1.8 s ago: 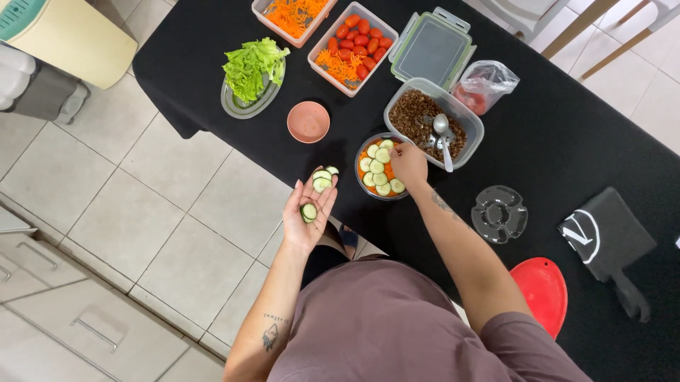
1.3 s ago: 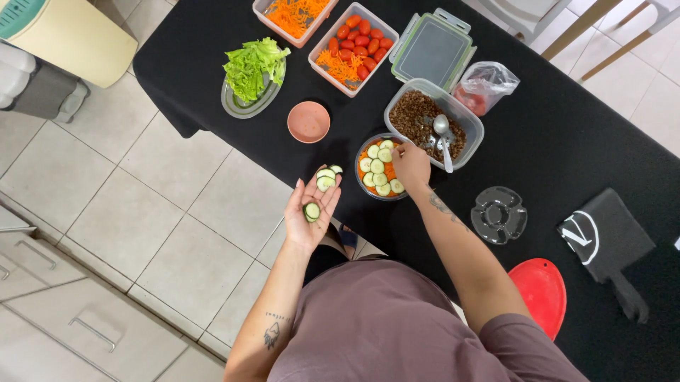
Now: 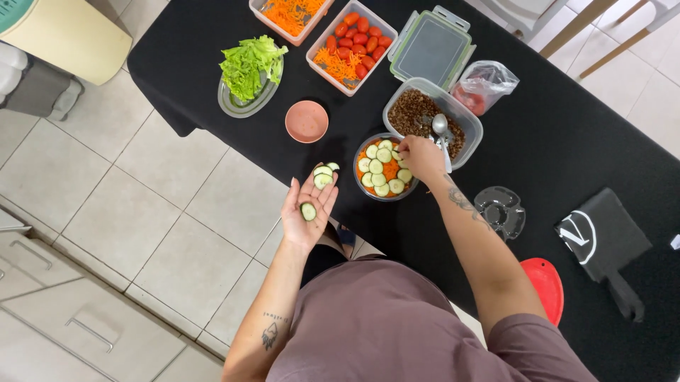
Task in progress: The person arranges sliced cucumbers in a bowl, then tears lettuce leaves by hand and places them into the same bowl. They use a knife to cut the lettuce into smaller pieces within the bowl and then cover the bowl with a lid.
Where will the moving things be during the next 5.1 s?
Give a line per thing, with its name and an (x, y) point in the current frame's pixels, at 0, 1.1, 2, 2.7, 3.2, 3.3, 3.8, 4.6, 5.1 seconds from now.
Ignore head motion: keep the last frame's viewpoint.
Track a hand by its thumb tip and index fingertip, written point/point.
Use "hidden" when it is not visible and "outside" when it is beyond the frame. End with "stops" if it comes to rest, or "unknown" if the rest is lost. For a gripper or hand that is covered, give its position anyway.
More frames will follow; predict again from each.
handful of cucumber slices: (321, 184) (341, 182) (339, 174) (346, 173) (342, 171) (343, 172) (321, 174) (348, 180) (381, 169)
left hand: (292, 180)/(320, 167) (338, 183)/(341, 173) (338, 178)/(335, 176) (345, 178)/(343, 172) (340, 167)/(339, 164) (340, 167)/(338, 166) (317, 178)/(316, 175) (346, 181)/(345, 179) (380, 168)/(382, 163)
right hand: (401, 155)/(402, 151) (344, 173)/(345, 168) (401, 156)/(399, 151) (350, 184)/(352, 160) (342, 198)/(347, 181) (343, 197)/(347, 183) (413, 151)/(413, 149) (360, 184)/(360, 174) (452, 173)/(458, 170)

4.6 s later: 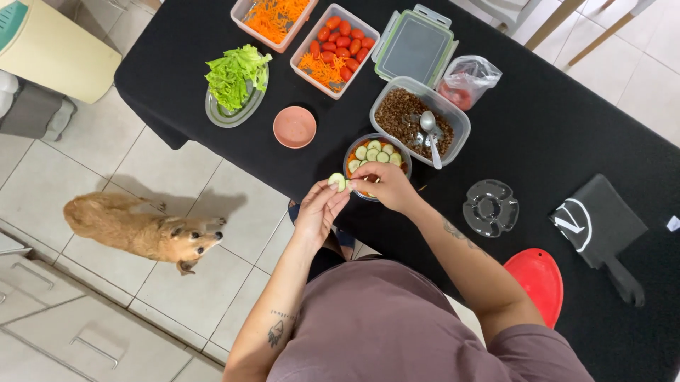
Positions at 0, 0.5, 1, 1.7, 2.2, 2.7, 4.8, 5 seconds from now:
handful of cucumber slices: (338, 183) (372, 169) (379, 165) hidden hidden hidden hidden hidden
left hand: (336, 184)/(335, 181) (370, 168)/(372, 164) (376, 162)/(376, 161) (317, 170)/(313, 164) (290, 237)/(286, 230) (284, 260)/(278, 256) outside outside
right hand: (350, 185)/(350, 176) (441, 169)/(448, 166) (462, 195)/(469, 193) (382, 163)/(382, 164) (372, 176)/(379, 175) (421, 154)/(428, 148) outside outside

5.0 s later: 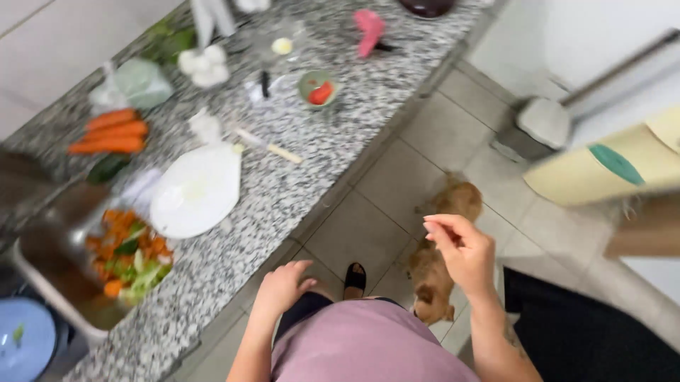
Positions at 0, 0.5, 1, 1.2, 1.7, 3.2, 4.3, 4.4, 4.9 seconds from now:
single cucumber slice: (238, 149) (238, 149) (235, 148) (256, 128) (418, 227) outside outside hidden hidden
left hand: (311, 284)/(309, 266) (245, 186)/(244, 182) (237, 147)/(229, 146) (255, 125)/(250, 120) (415, 229)/(418, 219) outside outside outside outside
right hand: (426, 224)/(424, 220) (307, 134)/(305, 132) (307, 120)/(305, 120) (341, 132)/(337, 131) (428, 230)/(429, 227) outside outside outside outside

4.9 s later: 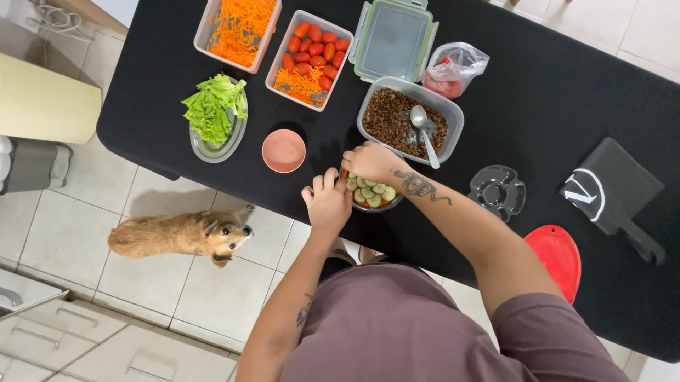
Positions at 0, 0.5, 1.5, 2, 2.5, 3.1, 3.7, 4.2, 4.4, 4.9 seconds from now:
green lettuce leaves: (214, 108) (214, 108) (214, 108) (214, 108) (214, 108) (214, 108) (214, 108) (214, 108) (214, 108) (194, 99)
left hand: (348, 196)/(343, 188) (353, 198)/(350, 194) (349, 178)/(343, 177) (349, 174)/(341, 176) (352, 179)/(349, 176) (317, 198)/(313, 193) (272, 217)/(270, 215) (181, 122)/(179, 122) (195, 127)/(194, 129) (171, 103)/(176, 103)
right hand: (350, 168)/(352, 165) (354, 166)/(352, 163) (359, 176)/(360, 165) (357, 188)/(369, 181) (362, 186)/(370, 183) (416, 189)/(421, 188) (417, 211)/(422, 211) (311, 173)/(316, 175) (268, 170)/(274, 170) (219, 163)/(226, 162)

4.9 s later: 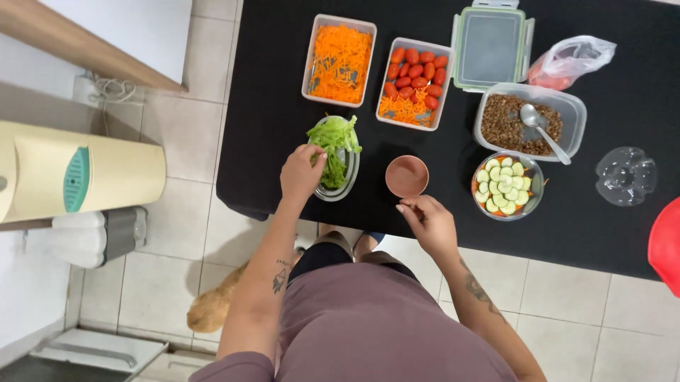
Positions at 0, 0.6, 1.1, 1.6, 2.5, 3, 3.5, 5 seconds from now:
green lettuce leaves: (333, 146) (322, 144) (334, 155) (328, 152) (321, 146) (323, 144) (315, 135) (320, 143)
left hand: (324, 156)/(324, 155) (317, 130)/(320, 130) (324, 147)/(338, 139) (304, 136)/(318, 114) (336, 135)/(345, 123) (347, 123)/(338, 129) (329, 107)/(322, 96) (312, 157)/(312, 146)
right hand: (399, 206)/(404, 203) (320, 140)/(325, 130) (346, 164)/(350, 159) (362, 165)/(367, 161) (340, 149)/(345, 139) (340, 153)/(340, 151) (339, 163)/(347, 153) (330, 152)/(332, 153)

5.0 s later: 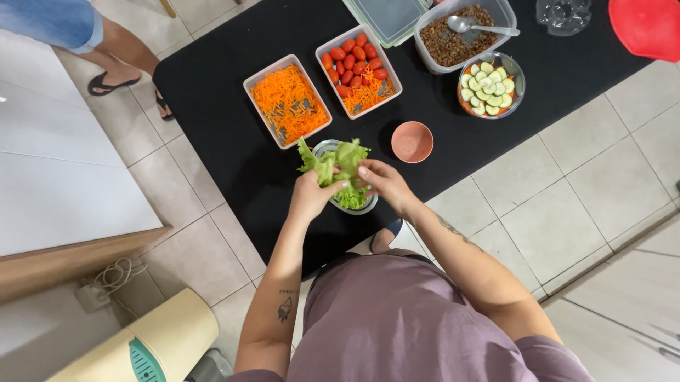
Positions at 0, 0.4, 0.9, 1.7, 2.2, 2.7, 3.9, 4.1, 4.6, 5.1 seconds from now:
green lettuce leaves: (338, 170) (345, 172) (339, 165) (327, 174) (333, 171) (335, 162) (362, 175) (359, 174) (323, 170) (280, 203)
left hand: (348, 184)/(338, 176) (345, 178)/(333, 163) (349, 178)/(343, 169) (318, 145)/(327, 149) (315, 157)/(300, 160) (336, 149)/(327, 148) (365, 172)/(360, 158) (359, 169)/(349, 147) (329, 155)/(320, 140) (291, 191)/(285, 181)
right hand: (358, 168)/(356, 168) (360, 160)/(365, 158) (357, 176)/(356, 161) (335, 172)/(343, 152) (409, 176)/(417, 167) (343, 173)/(350, 152) (358, 169)/(362, 145) (370, 162)/(374, 151) (336, 138)/(342, 133) (338, 176)/(342, 171)

